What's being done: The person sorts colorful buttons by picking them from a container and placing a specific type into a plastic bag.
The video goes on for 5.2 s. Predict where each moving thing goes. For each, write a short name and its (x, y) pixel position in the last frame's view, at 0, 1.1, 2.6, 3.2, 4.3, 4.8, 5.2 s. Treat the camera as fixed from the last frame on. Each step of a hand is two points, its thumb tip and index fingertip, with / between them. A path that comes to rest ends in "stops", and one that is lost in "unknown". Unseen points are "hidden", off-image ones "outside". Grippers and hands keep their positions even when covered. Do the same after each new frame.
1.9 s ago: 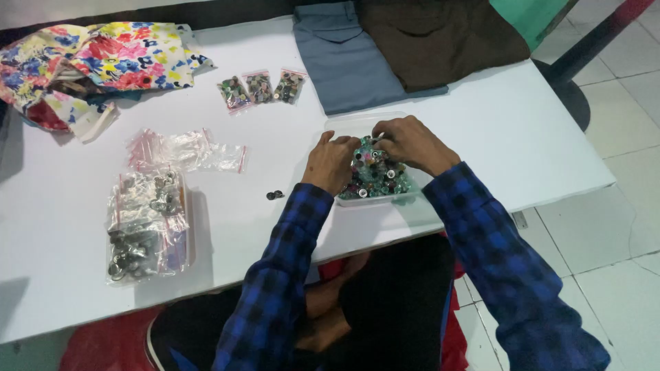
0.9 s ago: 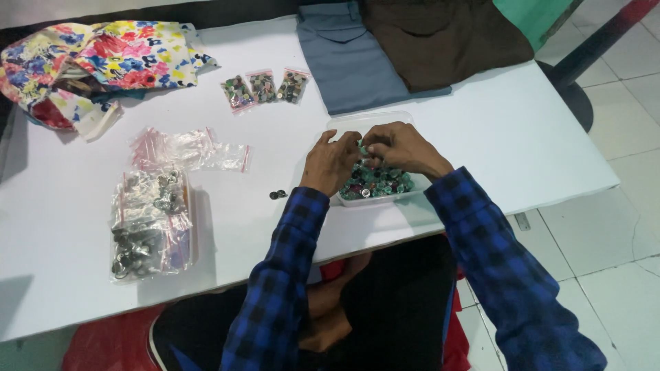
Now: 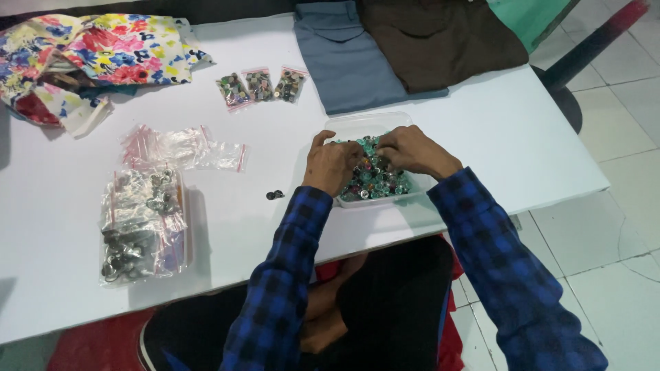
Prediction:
left hand: (354, 160)/(360, 159) (353, 154)/(357, 151) (266, 213)/(265, 208) (266, 213)/(258, 204) (266, 214)/(253, 204) (361, 188)/(365, 182) (360, 180)/(370, 177)
right hand: (380, 153)/(375, 155) (369, 153)/(363, 149) (278, 210)/(275, 204) (279, 210)/(280, 200) (278, 209)/(277, 202) (397, 176)/(389, 174) (395, 173)/(395, 165)

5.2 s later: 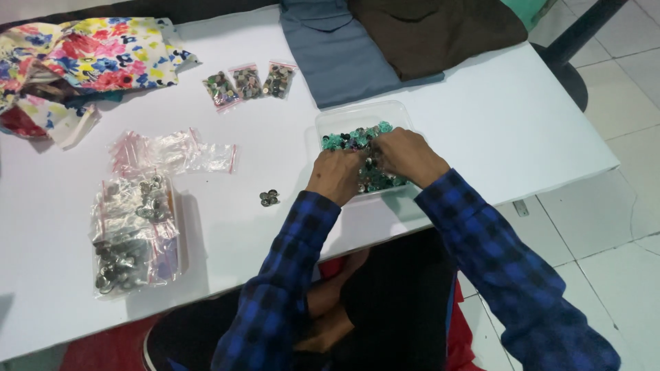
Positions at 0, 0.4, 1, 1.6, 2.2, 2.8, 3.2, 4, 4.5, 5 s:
left hand: (350, 170)/(361, 167) (358, 159)/(363, 138) (355, 157)/(362, 143) (347, 151)/(356, 143) (340, 160)/(353, 135) (338, 158)/(353, 134) (335, 155)/(351, 135) (335, 159)/(350, 129) (322, 128)/(334, 119) (339, 136)/(344, 124)
right hand: (385, 161)/(385, 153) (374, 148)/(365, 147) (379, 144)/(373, 141) (371, 151)/(370, 144) (382, 161)/(374, 159) (390, 148)/(367, 150) (366, 157)/(361, 151) (377, 152)/(366, 150) (377, 145)/(369, 139) (361, 147)/(356, 134)

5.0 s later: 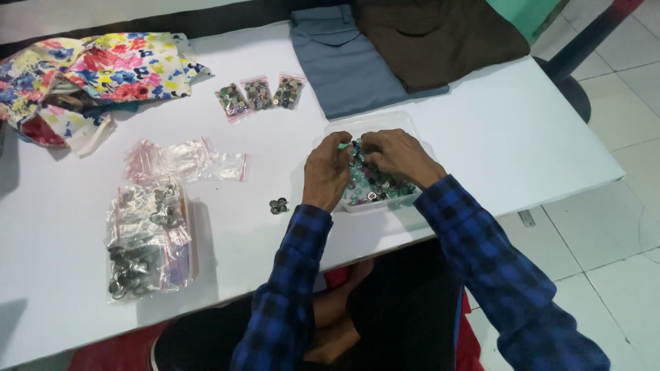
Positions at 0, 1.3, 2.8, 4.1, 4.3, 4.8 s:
left hand: (346, 149)/(351, 138) (358, 157)/(358, 143) (357, 154)/(360, 148) stops
right hand: (368, 160)/(362, 147) (371, 145)/(365, 144) (375, 149)/(369, 136) (382, 154)/(373, 152) (383, 148)/(370, 146) (378, 158)/(370, 153)

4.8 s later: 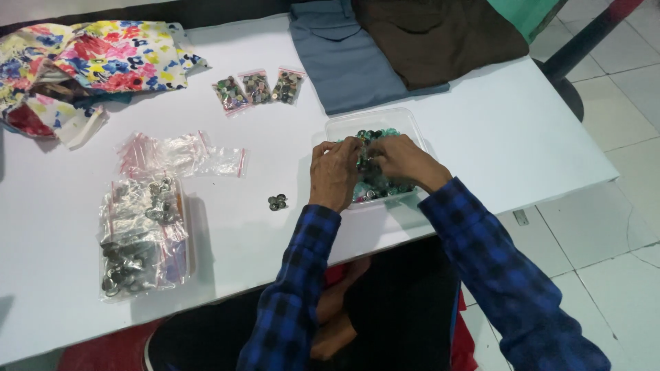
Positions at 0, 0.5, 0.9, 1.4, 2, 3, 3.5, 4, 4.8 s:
dark round metallic button: hidden hidden hidden hidden hidden (300, 198) (278, 213) (282, 212) (287, 210)
left hand: (357, 149)/(362, 145) (356, 151)/(361, 147) (354, 148)/(358, 143) (349, 145)/(352, 139) (349, 146)/(352, 141) (296, 204)/(296, 199) (273, 218)/(273, 217) (271, 221)/(269, 217) (293, 214)/(284, 202)
right hand: (376, 157)/(368, 151) (371, 161)/(356, 159) (390, 151)/(376, 143) (375, 159)/(363, 154) (365, 147)/(363, 140) (309, 196)/(302, 196) (282, 213)/(283, 208) (285, 215)/(286, 203) (332, 213)/(333, 200)

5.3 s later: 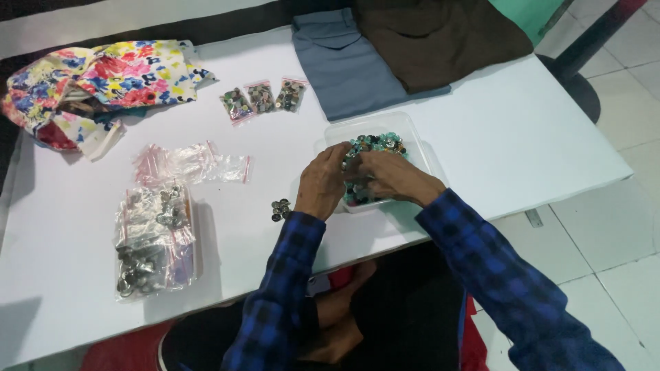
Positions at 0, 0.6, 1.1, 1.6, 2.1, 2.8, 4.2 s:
left hand: (336, 169)/(351, 148) (337, 154)/(346, 143) (333, 161)/(346, 145) (330, 169)/(349, 147) (343, 165)/(354, 153) (351, 156)/(350, 147) (345, 149)/(351, 146)
right hand: (358, 184)/(351, 161) (367, 163)/(357, 157) (367, 163)/(369, 157) (360, 171)/(356, 162) (364, 165)/(357, 165) (365, 169)/(359, 164) (355, 147)/(346, 143)

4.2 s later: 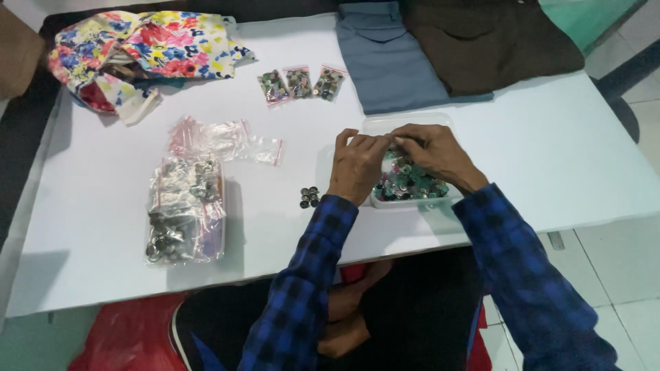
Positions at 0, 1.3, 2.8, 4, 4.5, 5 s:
small clear zip bag with red seal: (263, 150) (263, 150) (261, 156) (286, 180) (310, 171) (307, 180)
dark round metallic button: hidden (299, 217) hidden (290, 228) hidden hidden
dark round metallic button: (393, 140) (310, 215) hidden (298, 227) hidden hidden
left hand: (384, 144)/(390, 141) (303, 221)/(293, 210) (253, 194)/(251, 174) (285, 181)/(254, 167) (302, 185)/(289, 176) (287, 185)/(294, 181)
right hand: (396, 142)/(387, 137) (315, 217)/(318, 204) (279, 166)/(279, 164) (300, 185)/(305, 188) (303, 189)/(290, 189) (306, 188)/(308, 176)

